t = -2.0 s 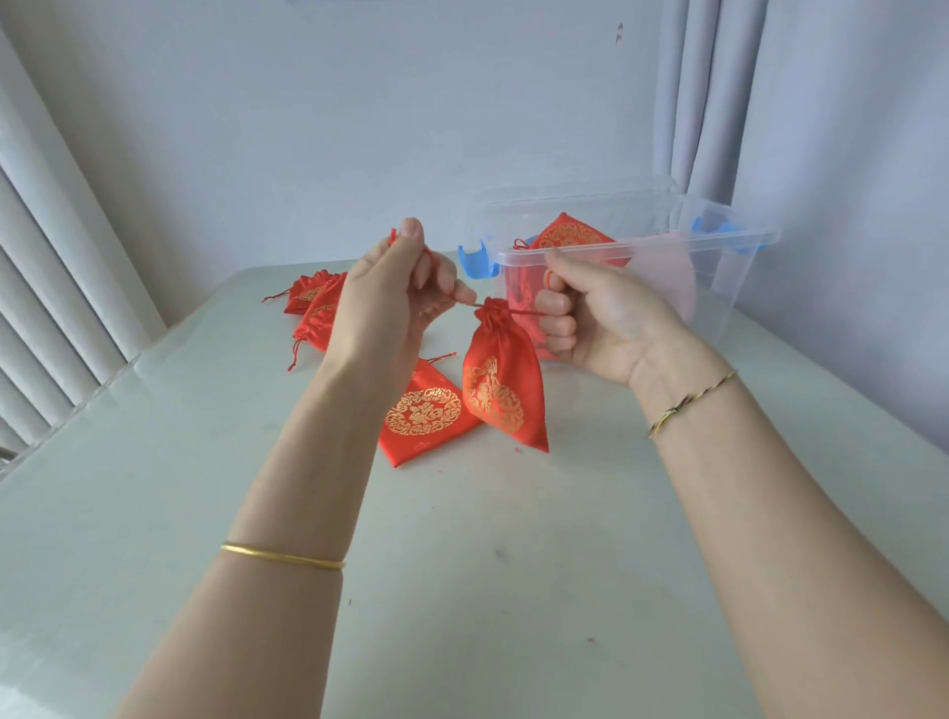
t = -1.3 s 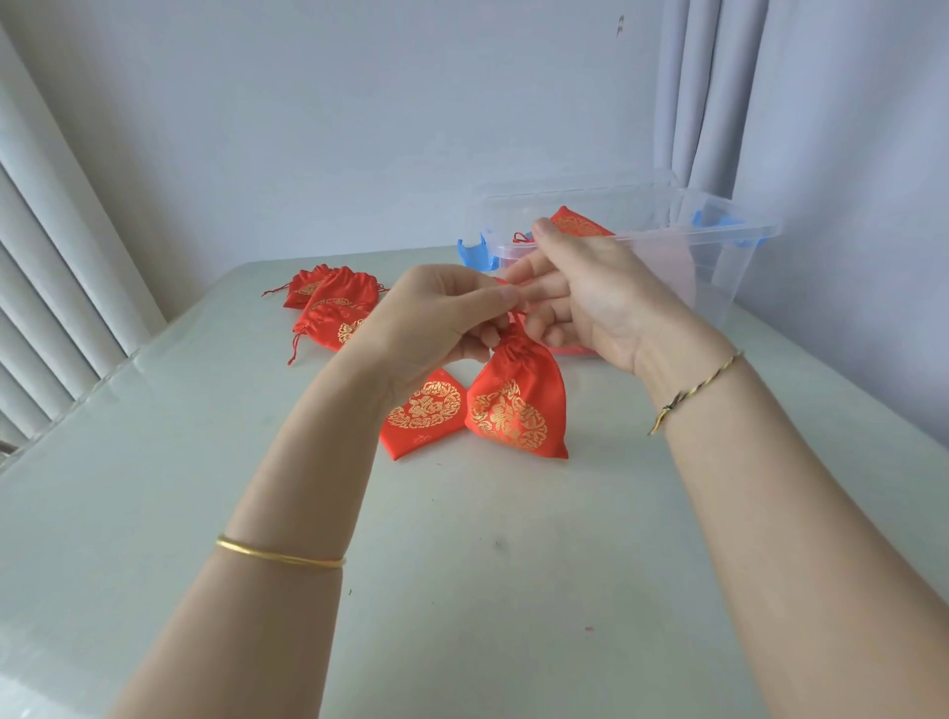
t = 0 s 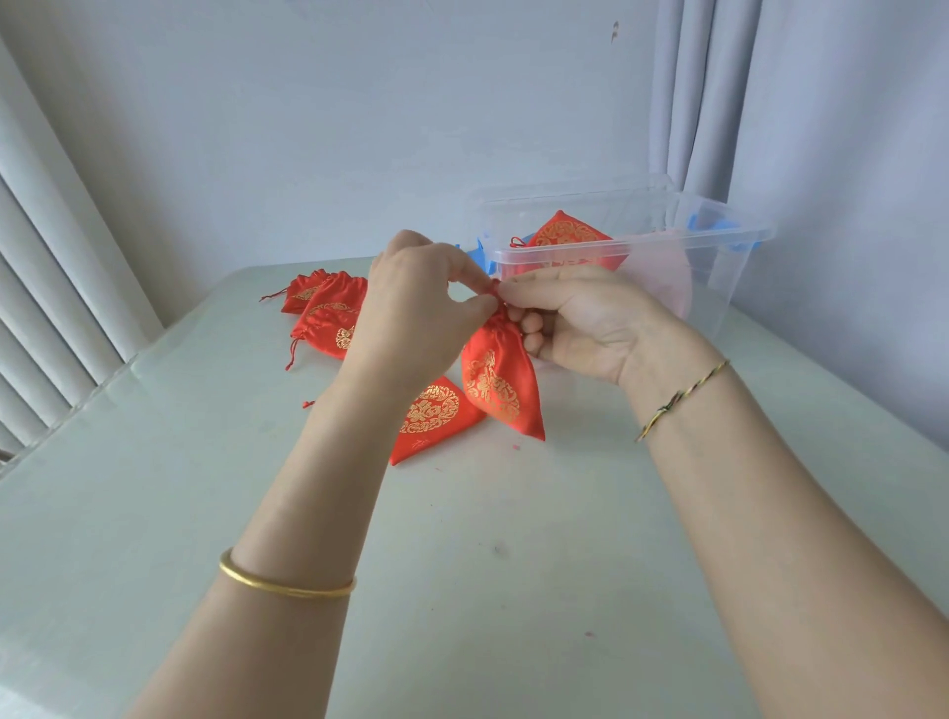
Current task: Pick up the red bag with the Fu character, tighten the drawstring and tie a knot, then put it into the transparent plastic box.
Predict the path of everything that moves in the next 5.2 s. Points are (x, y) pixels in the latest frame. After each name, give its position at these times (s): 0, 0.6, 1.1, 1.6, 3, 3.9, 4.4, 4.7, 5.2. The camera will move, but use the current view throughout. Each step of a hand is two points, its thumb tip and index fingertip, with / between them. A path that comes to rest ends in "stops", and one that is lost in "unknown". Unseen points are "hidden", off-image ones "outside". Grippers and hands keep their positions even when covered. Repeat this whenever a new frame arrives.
red Fu drawstring bag: (501, 374) (499, 377) (533, 262) hidden hidden hidden hidden hidden hidden
red Fu drawstring bag: (430, 412) (430, 412) (430, 412) (430, 424) (482, 370) (486, 347) (450, 358) (453, 386) (461, 392)
left hand: (492, 294)/(498, 280) (458, 290)/(465, 298) (433, 275)/(448, 274) (472, 419)/(457, 383) (456, 301)/(450, 292) (378, 279)/(395, 311) (337, 227)/(345, 258) (468, 249)/(487, 262) (477, 261)/(495, 274)
right hand: (493, 294)/(502, 297) (514, 295)/(506, 304) (560, 213)/(566, 221) (673, 188)/(654, 187) (553, 305)/(543, 323) (578, 272)/(583, 304) (596, 242)/(603, 260) (513, 199)/(505, 238) (483, 260)/(474, 296)

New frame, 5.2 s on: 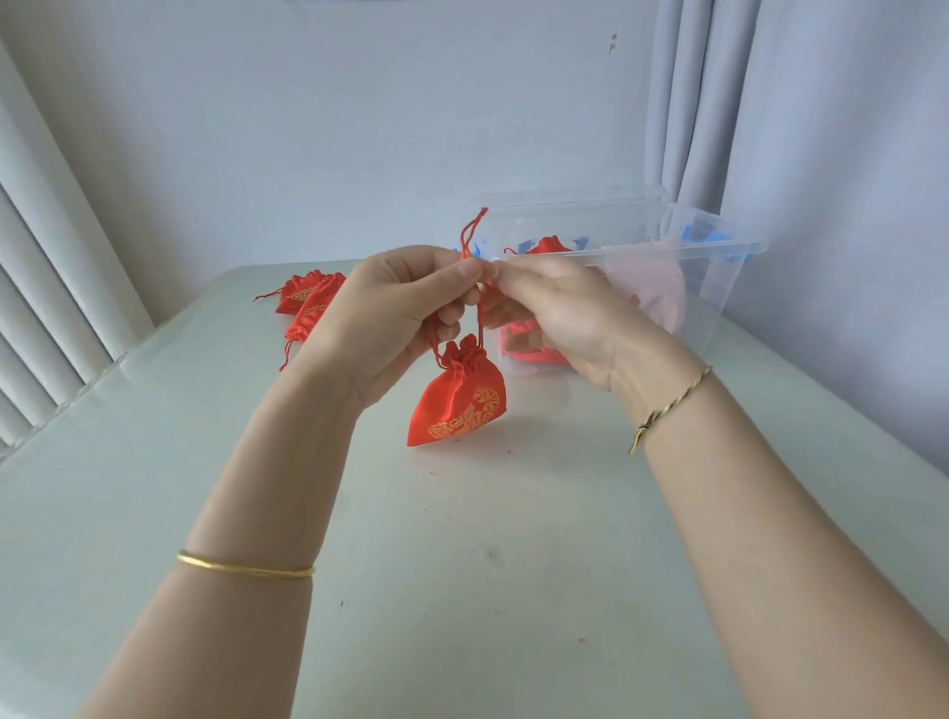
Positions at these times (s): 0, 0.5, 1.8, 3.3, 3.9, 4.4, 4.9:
red Fu drawstring bag: (460, 397) (471, 397) (482, 374) (461, 381) (467, 372) (505, 378) (487, 389)
left hand: (476, 268)/(495, 281) (475, 296)/(484, 285) (417, 278)/(442, 286) (449, 299)/(446, 284) (472, 303)/(471, 292) (436, 292)/(444, 300) (453, 298)/(459, 306)
right hand: (482, 266)/(472, 302) (504, 270)/(483, 282) (533, 283)/(543, 308) (469, 312)/(460, 320) (470, 303)/(490, 309) (507, 295)/(514, 297) (461, 350)/(460, 331)

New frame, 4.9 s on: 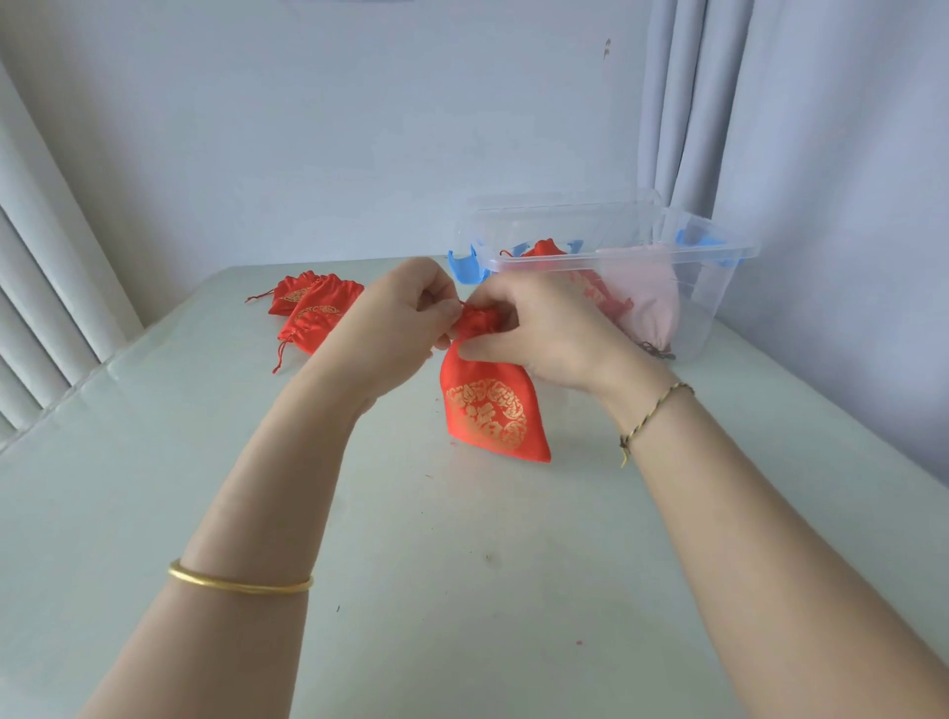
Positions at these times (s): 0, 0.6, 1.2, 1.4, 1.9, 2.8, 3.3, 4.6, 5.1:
red Fu drawstring bag: (489, 393) (574, 222) (617, 253) stops
red Fu drawstring bag: (307, 329) (338, 322) (344, 339) (343, 339) (442, 386) (484, 411) (496, 392) (466, 324) (481, 394)
left hand: (451, 300)/(457, 309) (384, 341)/(372, 323) (378, 372)/(363, 335) (389, 369)/(370, 343) (428, 390)/(445, 375) (445, 363)/(446, 350) (451, 344)/(454, 326) (335, 297)/(328, 289) (500, 272)/(509, 276)
right hand: (458, 352)/(457, 334) (611, 181)/(629, 190) (580, 250)/(552, 225) (584, 253)/(572, 229) (519, 210)/(526, 234) (540, 335)/(498, 321) (521, 339)/(516, 342) (603, 267)/(612, 285) (511, 197)/(503, 242)

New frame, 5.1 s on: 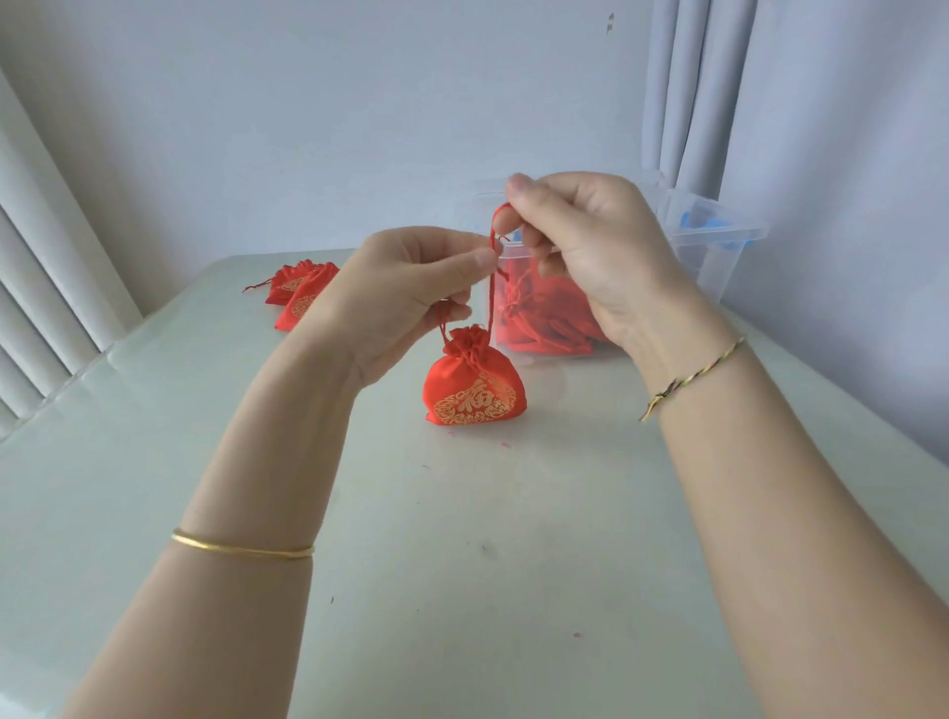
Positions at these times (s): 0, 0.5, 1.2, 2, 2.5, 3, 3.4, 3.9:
left hand: (494, 256)/(504, 261) (473, 238)/(494, 242) (461, 260)/(501, 226) (404, 223)/(430, 294) (439, 229)/(448, 279) (484, 277)/(492, 300) (449, 273)/(458, 283) (428, 240)/(432, 221)
right hand: (505, 177)/(496, 224) (496, 237)/(502, 276) (477, 281)/(466, 292) (530, 211)/(550, 256) (533, 242)/(545, 273) (496, 245)/(486, 266) (455, 322)/(459, 295) (472, 291)/(477, 299)

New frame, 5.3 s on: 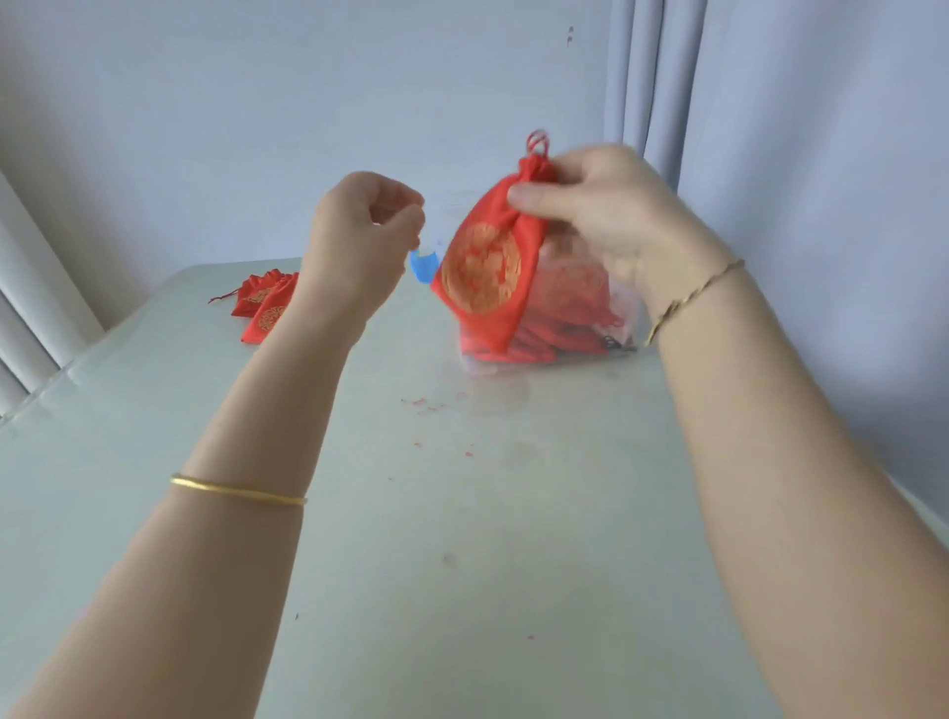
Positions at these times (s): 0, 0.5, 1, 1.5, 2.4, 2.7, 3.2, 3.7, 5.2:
red Fu drawstring bag: (491, 259) (545, 240) (553, 249) stops
red Fu drawstring bag: (268, 314) (268, 314) (268, 314) (294, 308) (342, 381) (366, 397) (449, 388) (427, 392) (403, 405)
red Fu drawstring bag: (254, 293) (254, 293) (254, 293) (248, 282) (297, 334) (311, 351) (351, 400) stops
left hand: (408, 209)/(421, 200) (428, 199)/(438, 185) (342, 301)/(350, 286) (276, 301)/(258, 278) (335, 367)/(324, 336) (344, 369)/(347, 350) (436, 324)/(443, 318) (391, 312)/(404, 310) (408, 276)/(425, 281)
right hand: (508, 200)/(511, 207) (574, 231)/(592, 221) (450, 229)/(420, 215) (386, 338)/(386, 322) (403, 348)/(402, 329) (436, 368)/(436, 341) (464, 329)/(452, 304) (497, 325)/(490, 330) (481, 232)/(477, 261)

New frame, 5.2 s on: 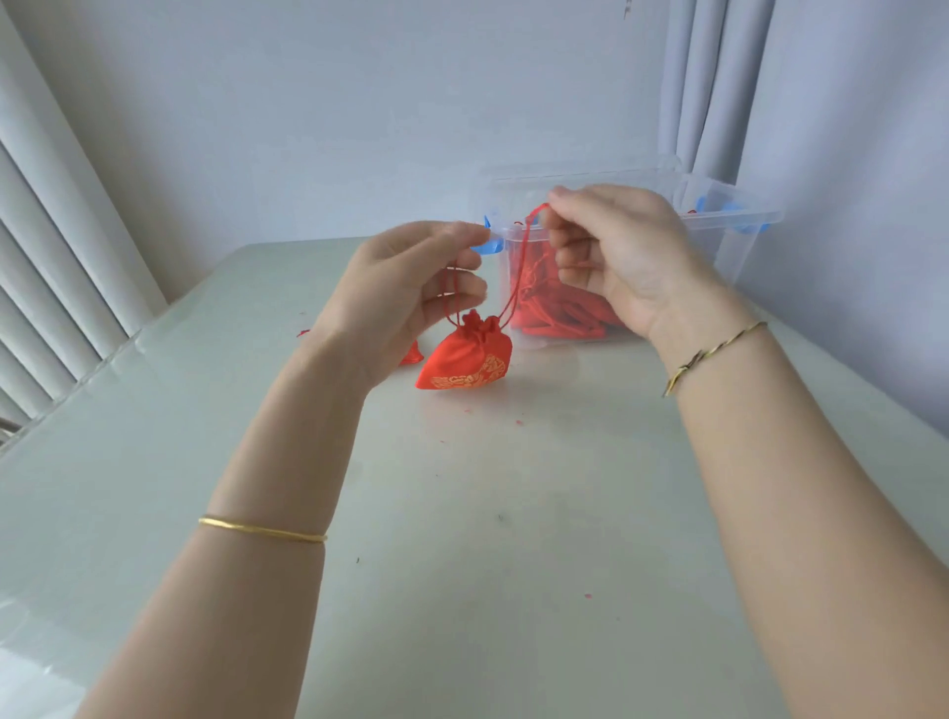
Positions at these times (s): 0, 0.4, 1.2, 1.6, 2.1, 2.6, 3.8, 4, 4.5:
red Fu drawstring bag: (469, 357) (467, 364) (500, 374) (475, 388) (543, 337) (481, 303) (501, 360) (499, 364) (486, 370)
left hand: (472, 235)/(488, 240) (491, 252)/(504, 268) (485, 261)/(512, 229) (464, 246)/(499, 209) (456, 242)/(478, 236) (402, 242)/(413, 288) (456, 258)/(463, 275) (451, 262)/(458, 279) (413, 242)/(416, 219)
right hand: (546, 192)/(543, 219) (518, 180)/(498, 228) (493, 259)/(483, 274) (478, 267)/(474, 278) (516, 217)/(509, 261) (556, 208)/(570, 230) (460, 290)/(469, 275) (458, 289)/(457, 279) (476, 281)/(479, 299)

